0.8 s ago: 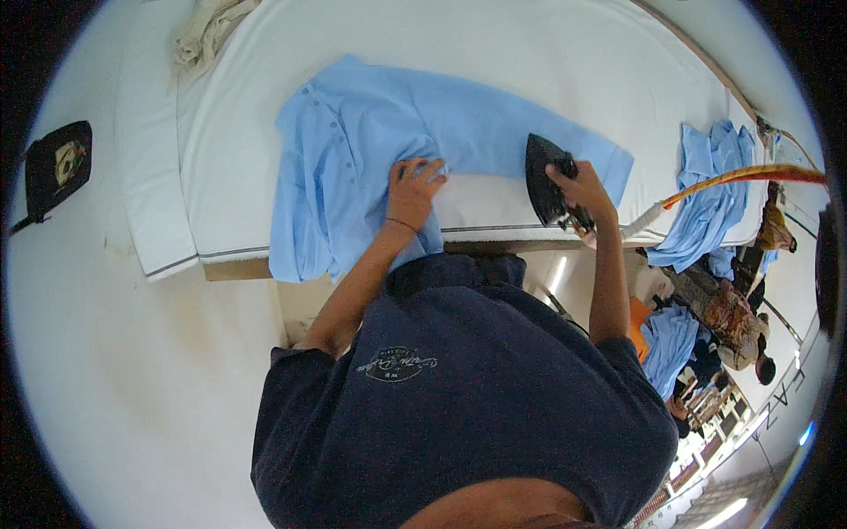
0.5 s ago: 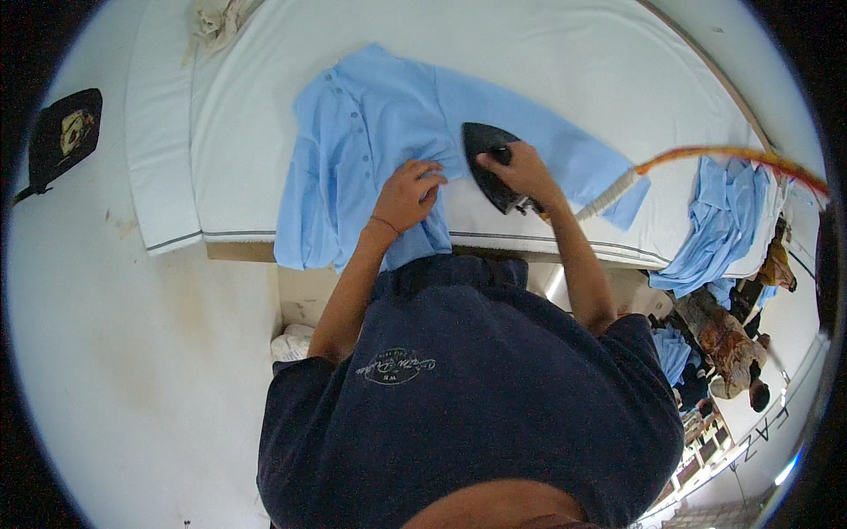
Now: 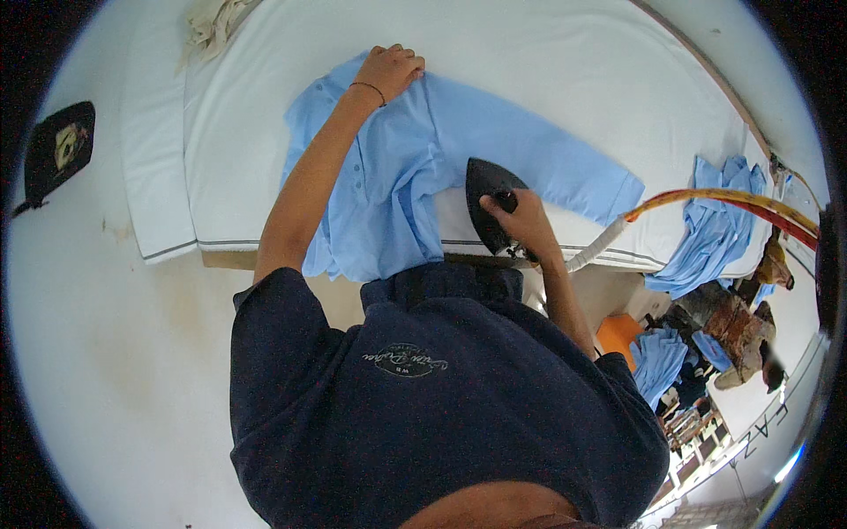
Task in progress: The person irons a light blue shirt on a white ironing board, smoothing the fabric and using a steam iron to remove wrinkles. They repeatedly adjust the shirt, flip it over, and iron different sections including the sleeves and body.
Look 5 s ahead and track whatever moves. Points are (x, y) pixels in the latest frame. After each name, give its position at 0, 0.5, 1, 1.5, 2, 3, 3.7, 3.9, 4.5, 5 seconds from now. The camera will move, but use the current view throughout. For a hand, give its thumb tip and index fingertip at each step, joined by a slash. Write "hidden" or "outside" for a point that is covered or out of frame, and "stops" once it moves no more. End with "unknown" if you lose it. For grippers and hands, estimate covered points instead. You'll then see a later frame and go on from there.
black steam iron: (496, 205) (446, 110) (469, 176) (409, 74) (458, 45) (640, 191) (673, 158) stops
light blue shirt: (404, 159) (396, 164) (398, 154) (390, 153) (390, 153) (429, 181) (515, 229) (513, 236) (524, 282) (559, 391)
left hand: (420, 72)/(415, 68) (384, 59)/(376, 57) (377, 52)/(374, 46) (293, 98)/(291, 84) (289, 195)/(276, 181) (360, 226)/(346, 224) (509, 312)/(504, 312) (513, 322)/(507, 322) (477, 383)/(483, 367) (391, 318)/(400, 311)
right hand: (479, 198)/(501, 206) (421, 93)/(449, 99) (445, 172)/(472, 180) (371, 51)/(409, 49) (419, 23)/(457, 29) (649, 161)/(648, 177) (552, 302)/(550, 281) (546, 309)/(553, 283) (608, 367)/(607, 364) (633, 455)/(630, 456)

